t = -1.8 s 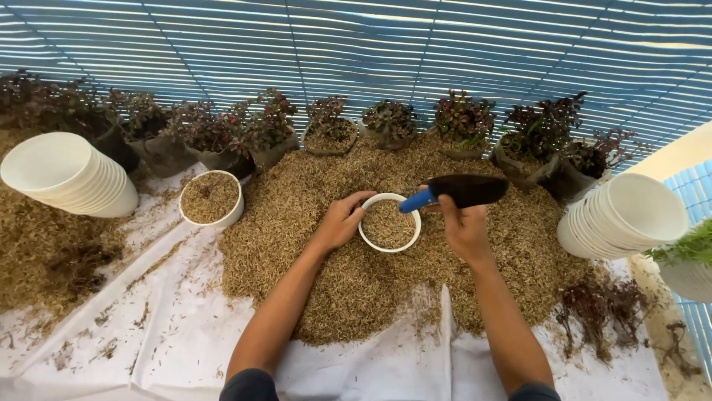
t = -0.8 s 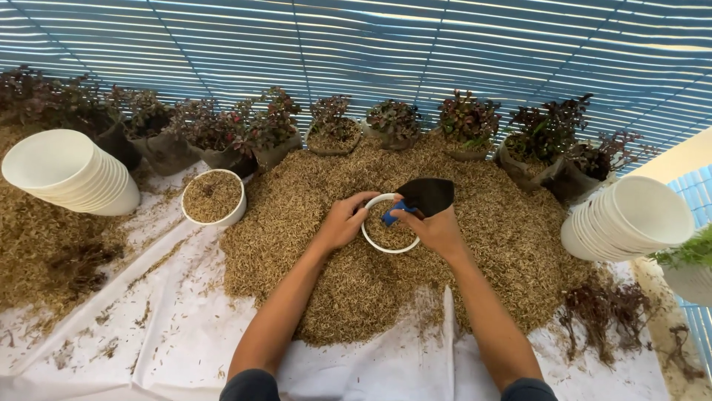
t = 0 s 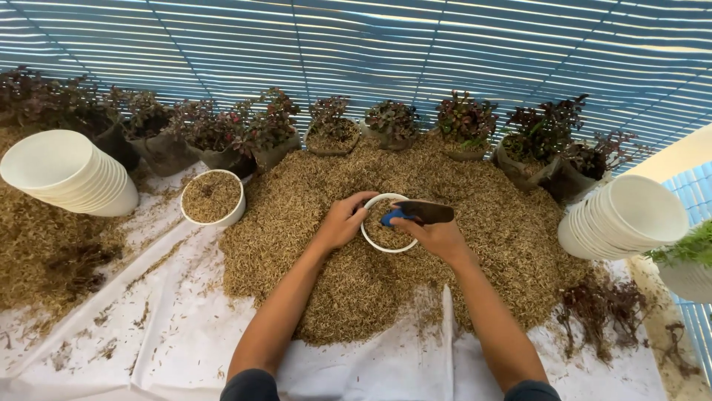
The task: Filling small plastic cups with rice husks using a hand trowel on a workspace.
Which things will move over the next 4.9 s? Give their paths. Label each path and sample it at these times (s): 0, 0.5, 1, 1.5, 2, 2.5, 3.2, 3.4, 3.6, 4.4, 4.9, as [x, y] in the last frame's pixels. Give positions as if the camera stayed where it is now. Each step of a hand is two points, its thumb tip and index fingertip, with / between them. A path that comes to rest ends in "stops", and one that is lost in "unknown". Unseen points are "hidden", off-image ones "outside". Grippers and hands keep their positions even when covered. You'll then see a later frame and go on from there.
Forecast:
black trowel with blue handle: [416, 213] [435, 220] [456, 186] [453, 203] stops
small reddish plant cutting: hidden hidden hidden hidden hidden [450, 199] [391, 202] [393, 214] [392, 210] [390, 210] [385, 210]
left hand: [365, 213]/[381, 197] [366, 213]/[381, 197] [368, 211]/[383, 196] [369, 203]/[375, 190] [369, 202]/[372, 190] [368, 201]/[372, 194] [382, 215]/[383, 205] [387, 219]/[387, 209] [388, 224]/[387, 212] [388, 221]/[385, 219] [385, 221]/[380, 218]
right hand: [395, 221]/[392, 211] [406, 218]/[406, 203] [476, 205]/[464, 180] [545, 297]/[552, 299] [568, 325]/[571, 340] [441, 225]/[447, 216] [390, 220]/[392, 211] [394, 232]/[393, 218] [395, 233]/[396, 209] [392, 233]/[393, 216] [395, 225]/[392, 209]

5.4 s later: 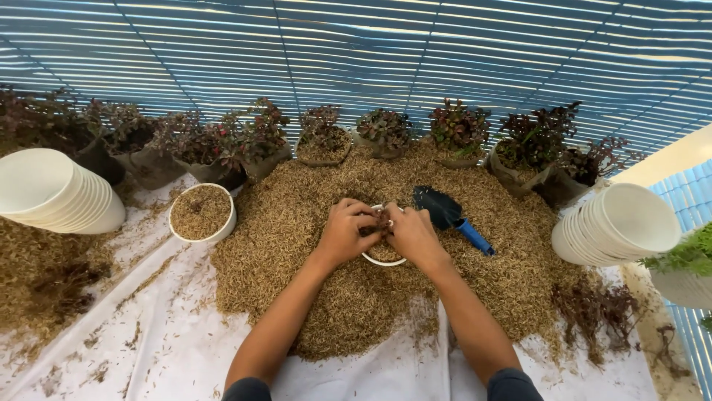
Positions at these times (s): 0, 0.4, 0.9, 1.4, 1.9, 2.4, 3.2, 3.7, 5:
black trowel with blue handle: [449, 216] [446, 216] [449, 198] [423, 193] [431, 211] [433, 225] [474, 191] [482, 206] [435, 212]
right hand: [386, 235]/[390, 219] [449, 237]/[460, 219] [448, 220]/[448, 205] [402, 212]/[423, 226] [409, 223]/[406, 216] [407, 245]/[413, 242] [468, 203]/[456, 204] [467, 207]/[486, 206] [425, 212]/[444, 206]

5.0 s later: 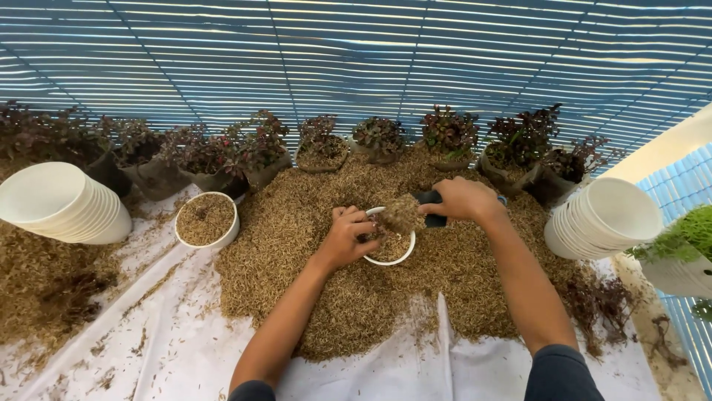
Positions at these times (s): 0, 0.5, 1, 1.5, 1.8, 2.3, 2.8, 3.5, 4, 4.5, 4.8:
black trowel with blue handle: [428, 211] [427, 207] [416, 214] [474, 230] [457, 227] [438, 207] [438, 210] [431, 215] [427, 216] [422, 217] [418, 219]
left hand: [385, 241]/[369, 239] [382, 239]/[372, 236] [382, 239]/[374, 235] [360, 221]/[372, 207] [360, 218]/[371, 207] [361, 223]/[372, 210] [363, 217]/[371, 211] [362, 222]/[377, 214] [363, 218]/[374, 204] [361, 218]/[370, 210] [361, 222]/[372, 213]
right hand: [419, 211]/[438, 205] [427, 211]/[439, 217] [417, 215]/[425, 220] [480, 226]/[490, 223] [459, 222]/[469, 221] [434, 200]/[442, 205] [438, 202]/[447, 212] [430, 207]/[441, 213] [428, 210]/[440, 217] [427, 212]/[438, 209] [425, 214]/[436, 205]

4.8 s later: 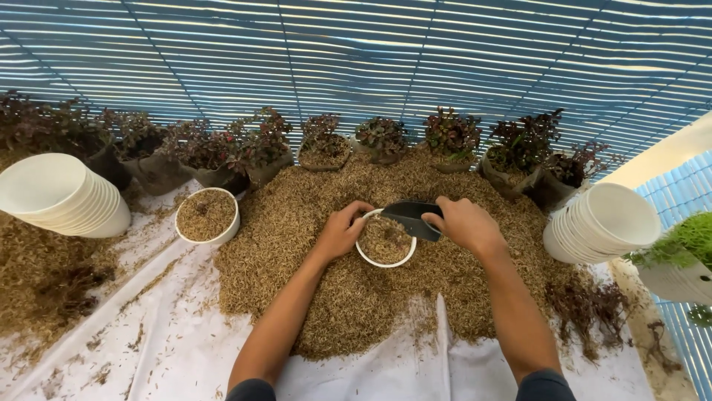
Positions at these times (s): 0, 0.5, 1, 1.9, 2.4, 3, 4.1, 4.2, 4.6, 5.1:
black trowel with blue handle: [421, 221] [468, 188] [439, 202] [421, 195] [426, 193] [442, 189] [432, 194] stops
left hand: [364, 222]/[374, 213] [362, 225]/[375, 213] [362, 229]/[373, 209] [363, 222]/[368, 197] stops
right hand: [427, 216]/[438, 207] [454, 187]/[436, 194] [420, 204]/[414, 197] [410, 201]/[419, 211] [412, 198]/[434, 223] [413, 185]/[429, 213] [408, 197]/[429, 219] [410, 194]/[434, 216] [410, 198]/[431, 221] [407, 195]/[423, 216]

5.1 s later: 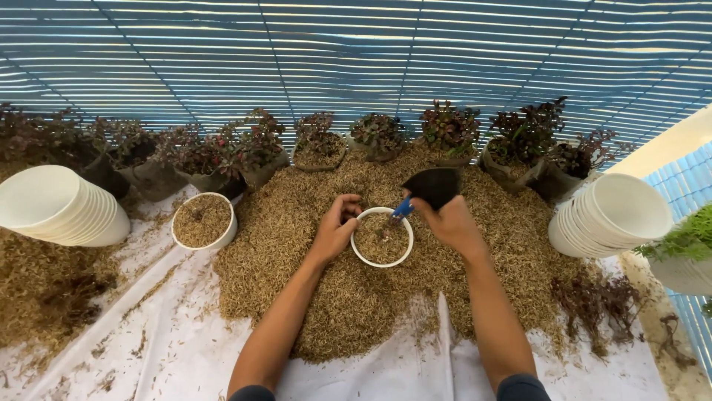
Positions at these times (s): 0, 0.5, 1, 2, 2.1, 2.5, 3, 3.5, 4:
black trowel with blue handle: [427, 192] [430, 190] [423, 198] [426, 200] [420, 204] [431, 201] [425, 201] [438, 188] [471, 218]
right hand: [400, 195]/[418, 216] [402, 196]/[414, 213] [403, 195]/[403, 205] [411, 204]/[408, 211] [406, 208]/[403, 211] [413, 207]/[409, 208] [412, 208]/[405, 205] [415, 188]/[413, 186] [475, 212]/[482, 202]

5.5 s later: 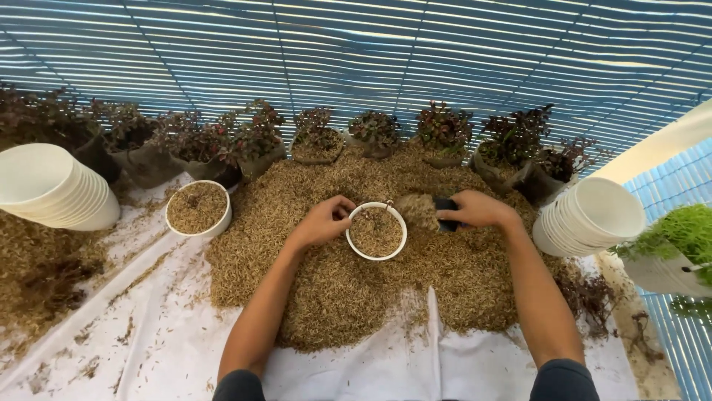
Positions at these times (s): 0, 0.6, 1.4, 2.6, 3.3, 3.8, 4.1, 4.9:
black trowel with blue handle: [438, 212] [425, 212] [413, 205] [422, 204] [429, 210] [426, 211] [422, 213] [463, 215]
right hand: [436, 214]/[447, 218] [423, 216]/[438, 213] [413, 205]/[429, 204] [411, 202]/[432, 199] [425, 210]/[439, 213] [422, 213]/[437, 214] [421, 216]/[436, 216] [454, 216]/[480, 213]

